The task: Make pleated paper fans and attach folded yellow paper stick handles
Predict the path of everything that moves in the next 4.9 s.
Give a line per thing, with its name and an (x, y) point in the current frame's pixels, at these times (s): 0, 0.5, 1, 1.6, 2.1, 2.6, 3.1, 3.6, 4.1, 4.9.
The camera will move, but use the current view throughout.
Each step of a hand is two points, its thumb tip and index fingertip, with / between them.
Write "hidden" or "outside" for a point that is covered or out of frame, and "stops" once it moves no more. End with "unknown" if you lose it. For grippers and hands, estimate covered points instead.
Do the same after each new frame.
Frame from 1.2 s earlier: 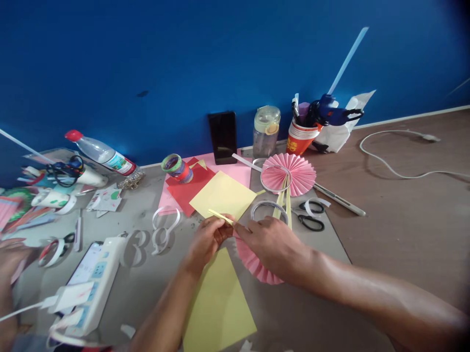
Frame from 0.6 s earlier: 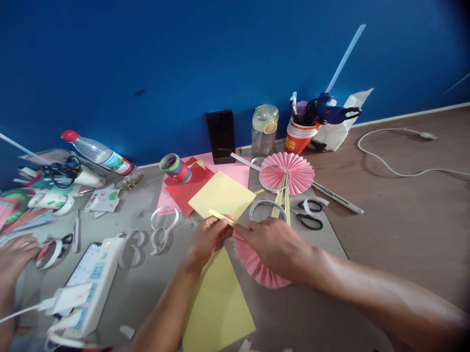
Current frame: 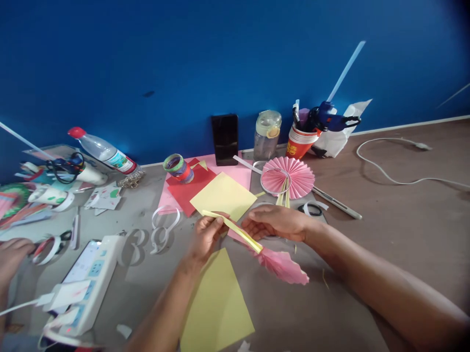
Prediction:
pink pleated paper fan with yellow handle: (267, 257) (263, 257) (264, 251) (261, 248) (252, 255) (243, 251) (241, 250) (251, 250) (244, 251) (269, 261)
left hand: (225, 217)/(228, 217) (224, 217)/(227, 216) (224, 215)/(226, 215) (223, 214)/(225, 214) (224, 214)/(227, 216) (224, 214)/(228, 215) (223, 215)/(227, 216) (222, 215)/(227, 215) (224, 216)/(229, 216) (219, 224)/(226, 221)
right hand: (245, 216)/(244, 231) (244, 241)/(254, 245) (248, 235)/(258, 235) (257, 232)/(258, 237) (257, 232)/(250, 231) (252, 243)/(248, 240) (255, 245)/(251, 243) (259, 236)/(259, 239) (261, 253)/(256, 250) unknown

